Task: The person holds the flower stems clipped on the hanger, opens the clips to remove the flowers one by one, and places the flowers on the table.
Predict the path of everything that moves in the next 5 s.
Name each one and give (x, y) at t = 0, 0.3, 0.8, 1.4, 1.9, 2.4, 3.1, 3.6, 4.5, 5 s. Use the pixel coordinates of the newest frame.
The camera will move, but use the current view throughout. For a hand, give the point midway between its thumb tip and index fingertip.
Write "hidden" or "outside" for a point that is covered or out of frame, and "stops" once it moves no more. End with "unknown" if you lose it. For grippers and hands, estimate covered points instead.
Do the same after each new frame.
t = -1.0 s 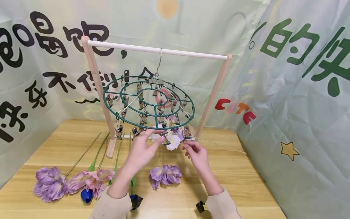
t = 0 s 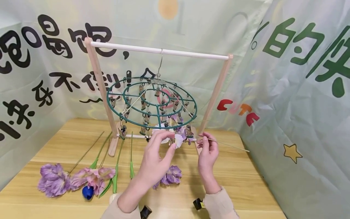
white artificial flower: (176, 140) (169, 136) (169, 139) (172, 144) (173, 146) (175, 150) (175, 151) (176, 151) (182, 156) (182, 157)
left hand: (178, 140) (190, 139) (189, 132) (193, 128) (191, 129) (189, 131) (187, 131) (188, 131) (187, 128) (183, 127)
right hand: (207, 135) (205, 137) (209, 136) (210, 136) (208, 137) (207, 137) (206, 137) (205, 138) (212, 136) (221, 134)

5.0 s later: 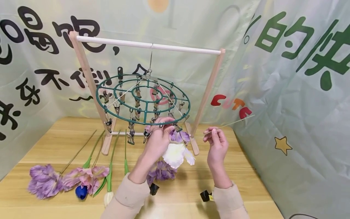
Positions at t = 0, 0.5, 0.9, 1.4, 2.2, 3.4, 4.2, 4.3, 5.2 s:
white artificial flower: (177, 155) (185, 171) (192, 184) (187, 184) (185, 176) stops
pink artificial flower: (163, 123) (163, 123) (163, 123) (163, 123) (163, 123) (163, 123) (165, 137) (166, 137) (166, 142)
left hand: (177, 123) (175, 123) (173, 123) (171, 124) (172, 127) (174, 130) (168, 120) (168, 119) (170, 116)
right hand: (214, 130) (207, 134) (196, 143) (185, 146) (177, 148) (186, 137) (192, 128) (190, 127) (183, 125)

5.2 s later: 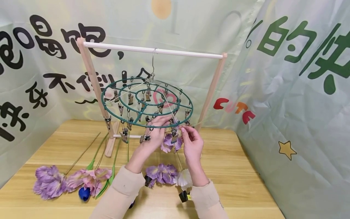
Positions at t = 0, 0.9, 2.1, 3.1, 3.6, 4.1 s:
pink artificial flower: (166, 143) (166, 145) (166, 147) (159, 155) (179, 156) (195, 162)
right hand: (185, 128) (186, 129) (184, 131) (193, 133) (208, 130) (215, 128)

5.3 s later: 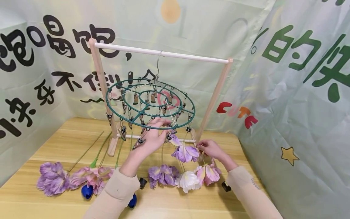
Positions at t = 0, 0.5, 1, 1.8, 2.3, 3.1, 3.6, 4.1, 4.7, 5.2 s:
purple artificial flower: (186, 152) (186, 152) (186, 152) (186, 152) (186, 152) (195, 146) (191, 148) (187, 149) (184, 152) (185, 153)
left hand: (173, 126) (173, 126) (174, 126) (178, 126) (185, 129) (198, 124) (195, 127) (190, 129) stops
right hand: (200, 147) (200, 150) (200, 150) (208, 137) (208, 126) (199, 118) (200, 121) (202, 124) (201, 127) (202, 127)

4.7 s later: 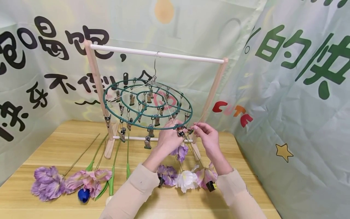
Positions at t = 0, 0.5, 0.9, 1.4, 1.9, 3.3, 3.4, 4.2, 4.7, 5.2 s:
purple artificial flower: (180, 151) (180, 153) (180, 153) (182, 153) (186, 154) (226, 157) (229, 160) (229, 170) (226, 171) (226, 172)
right hand: (198, 126) (198, 126) (198, 126) (199, 127) (204, 127) (228, 129) (227, 133) (219, 147) (214, 151) (213, 154)

